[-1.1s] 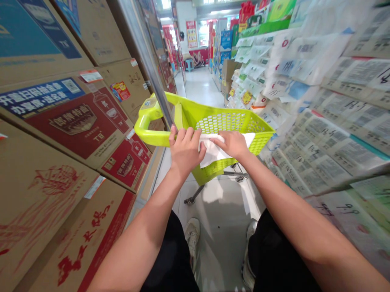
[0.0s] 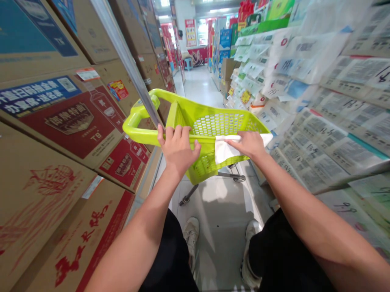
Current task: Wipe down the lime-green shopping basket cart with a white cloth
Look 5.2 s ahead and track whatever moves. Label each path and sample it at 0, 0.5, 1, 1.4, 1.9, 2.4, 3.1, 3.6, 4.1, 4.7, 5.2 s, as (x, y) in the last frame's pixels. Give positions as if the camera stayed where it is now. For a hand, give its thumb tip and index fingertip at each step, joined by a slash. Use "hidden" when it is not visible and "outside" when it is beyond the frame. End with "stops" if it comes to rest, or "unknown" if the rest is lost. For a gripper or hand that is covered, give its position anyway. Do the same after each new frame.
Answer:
lime-green shopping basket cart: (206, 134) (209, 131) (207, 133) (215, 132) (210, 134) (206, 133) (208, 133) (209, 132) (201, 134) (203, 131) (210, 134)
white cloth: (236, 148) (221, 148) (231, 148) (223, 148) (241, 148) (221, 148) (225, 151) (235, 148) (224, 152) (215, 164) (203, 167)
left hand: (195, 141)/(192, 132) (200, 142)/(196, 131) (202, 143)/(194, 137) (201, 142)/(199, 135) (202, 149)/(199, 137) (192, 146)/(191, 137) (196, 141)/(194, 137) (199, 135)/(194, 134) (180, 130)/(180, 136) (181, 129)/(172, 121) (194, 140)/(188, 131)
right hand: (225, 141)/(237, 141) (209, 139)/(220, 140) (218, 141)/(230, 141) (211, 139)/(222, 140) (227, 145)/(237, 142) (211, 145)/(216, 143) (218, 141)/(227, 140) (226, 136)/(233, 141) (218, 143)/(226, 146) (215, 161)/(216, 154) (214, 174)/(216, 168)

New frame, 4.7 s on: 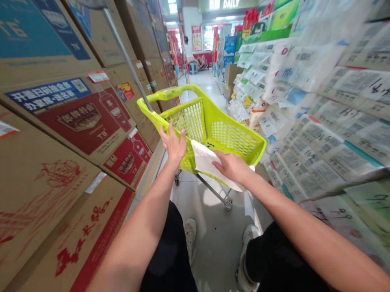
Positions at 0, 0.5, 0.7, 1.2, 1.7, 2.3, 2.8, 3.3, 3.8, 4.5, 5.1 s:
lime-green shopping basket cart: (204, 133) (211, 136) (214, 136) (222, 136) (225, 136) (222, 134) (217, 135) (217, 133) (213, 134) (215, 133) (217, 133)
white cloth: (214, 165) (203, 167) (202, 166) (235, 182) (235, 180) (230, 176) (224, 177) (229, 173) (222, 175) stops
left hand: (183, 130)/(174, 123) (195, 141)/(190, 132) (191, 138)/(189, 132) (208, 166)/(213, 158) (206, 147)/(201, 135) (201, 141)/(198, 133) (194, 147)/(194, 132) (202, 147)/(200, 133) (192, 145)/(191, 132) (193, 145)/(193, 130) (192, 147)/(193, 129)
right hand: (214, 162)/(215, 155) (213, 174)/(215, 169) (217, 172)/(213, 166) (252, 153)/(248, 153) (202, 176)/(209, 168) (210, 176)/(216, 172) (204, 175)/(211, 171) (201, 175)/(207, 173) (209, 175)/(214, 172) stops

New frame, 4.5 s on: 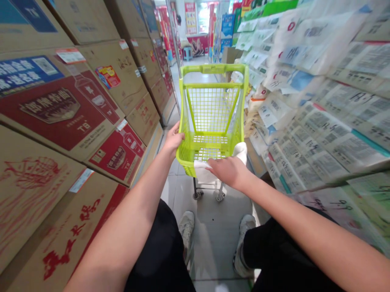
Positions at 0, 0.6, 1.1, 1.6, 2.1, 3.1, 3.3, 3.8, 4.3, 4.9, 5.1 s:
lime-green shopping basket cart: (212, 123) (213, 123) (220, 124) (213, 124) (215, 125) (213, 124) (214, 124) (217, 121) (210, 124) (215, 124) (217, 124)
white cloth: (221, 169) (222, 167) (226, 173) (213, 170) (235, 172) (241, 167) (244, 163) (243, 146) (233, 134) (224, 140) (243, 136)
left hand: (187, 137)/(187, 121) (187, 139)/(187, 119) (197, 141)/(195, 124) (179, 133)/(178, 116) (219, 177)/(213, 177) (230, 184)/(222, 165) (233, 183)/(228, 158) (220, 172)/(220, 149) (175, 147)/(177, 149) (182, 140)/(176, 147) (177, 136)/(175, 143)
right hand: (207, 168)/(214, 166) (207, 168)/(214, 165) (199, 173)/(204, 169) (207, 179)/(207, 168) (237, 151)/(240, 142) (226, 168)/(228, 165) (233, 160)/(236, 161) (234, 139)/(236, 145) (213, 147)/(216, 135) (201, 137)/(208, 136) (214, 130)/(224, 134)

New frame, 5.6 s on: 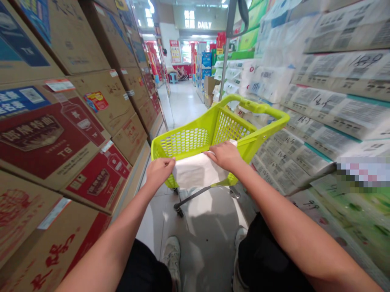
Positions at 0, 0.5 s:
white cloth: (201, 169) (212, 167)
left hand: (175, 158)/(172, 170) (177, 158)/(175, 159)
right hand: (204, 153)/(212, 155) (182, 160)/(191, 158)

